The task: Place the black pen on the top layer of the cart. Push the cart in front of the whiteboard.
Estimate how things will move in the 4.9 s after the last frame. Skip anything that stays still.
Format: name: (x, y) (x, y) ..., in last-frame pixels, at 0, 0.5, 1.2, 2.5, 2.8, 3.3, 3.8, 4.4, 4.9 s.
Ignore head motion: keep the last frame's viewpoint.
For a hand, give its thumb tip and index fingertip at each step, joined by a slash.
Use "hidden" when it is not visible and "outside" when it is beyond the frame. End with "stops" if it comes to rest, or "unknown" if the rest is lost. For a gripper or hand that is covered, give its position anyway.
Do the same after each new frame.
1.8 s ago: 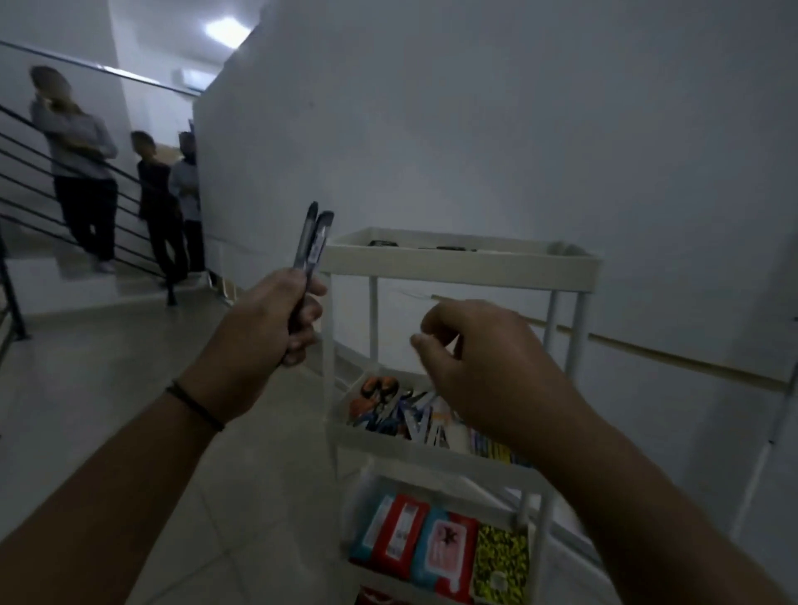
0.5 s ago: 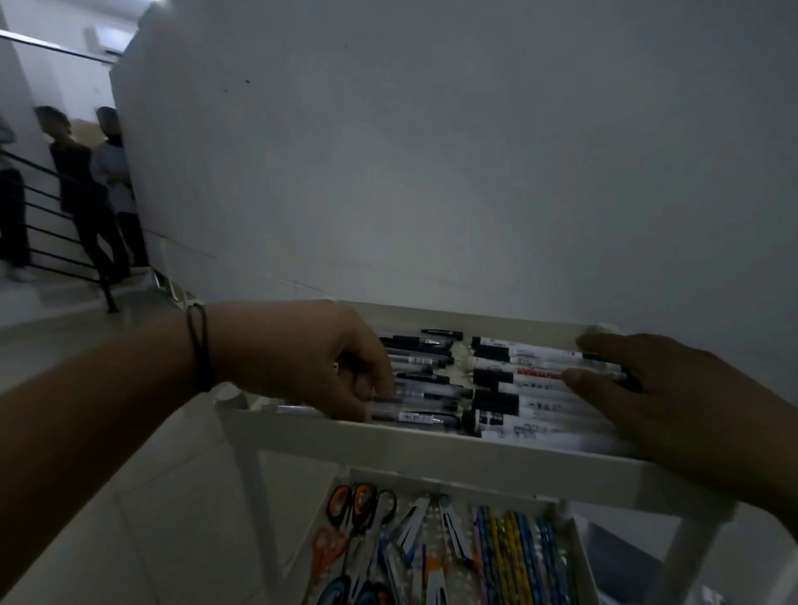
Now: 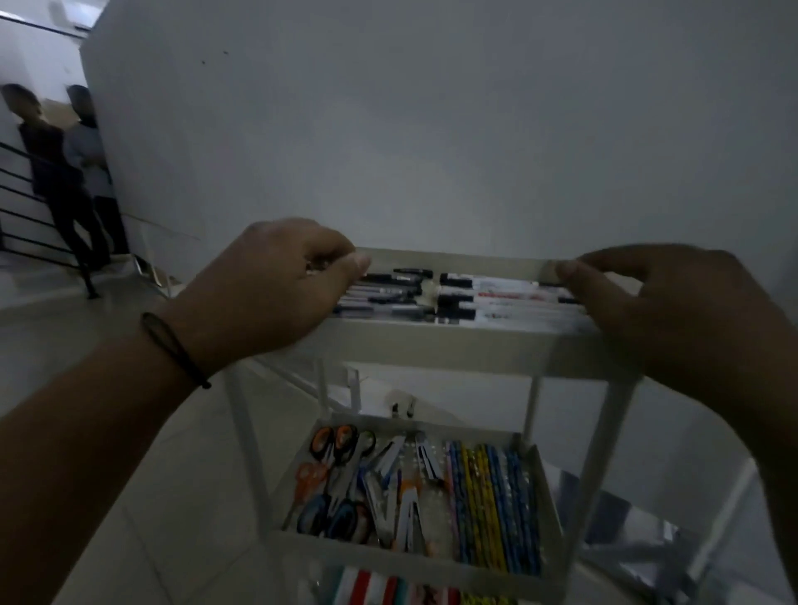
white tiered rolling cart: (418, 443) (402, 454) (401, 457) (360, 490) (347, 494) (346, 499) (344, 489) (334, 468) (327, 434)
left hand: (374, 247)/(365, 258) (375, 349)/(357, 293) (373, 335)/(350, 327) (539, 282)/(454, 366) (526, 288)/(454, 344) (476, 304)/(411, 341) (371, 319)/(323, 331) (247, 301)/(210, 312) (241, 273)/(215, 285)
right hand: (558, 260)/(561, 252) (586, 308)/(574, 328) (580, 316)/(567, 324) (546, 243)/(536, 228) (513, 250)/(490, 263) (513, 262)/(494, 291) (516, 263)/(491, 280) (432, 253)/(426, 271) (390, 249)/(392, 263)

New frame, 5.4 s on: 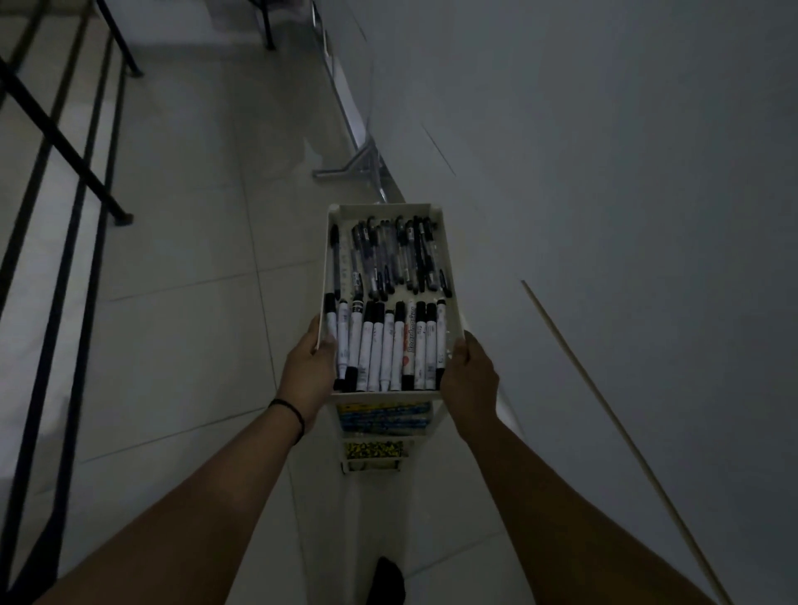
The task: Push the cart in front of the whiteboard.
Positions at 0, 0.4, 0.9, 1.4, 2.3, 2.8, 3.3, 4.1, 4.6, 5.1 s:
white tiered rolling cart: (387, 334) (390, 265) (391, 194) (401, 148) (401, 99) (403, 87) (410, 83) (399, 85) stops
left hand: (334, 330)/(327, 308) (344, 255)/(336, 242) (354, 177)/(348, 173) (367, 134)/(361, 133) (376, 99)/(368, 92) (382, 90)/(371, 86) (389, 88)/(376, 89) (377, 48)/(377, 50) (374, 53)/(378, 61) (378, 50)/(383, 56)
right hand: (466, 341)/(463, 328) (460, 263)/(462, 261) (451, 186)/(456, 190) (456, 137)/(457, 144) (450, 92)/(453, 101) (454, 84)/(455, 94) (445, 97)/(463, 111) (449, 89)/(451, 114) (444, 103)/(450, 108) (447, 98)/(450, 106)

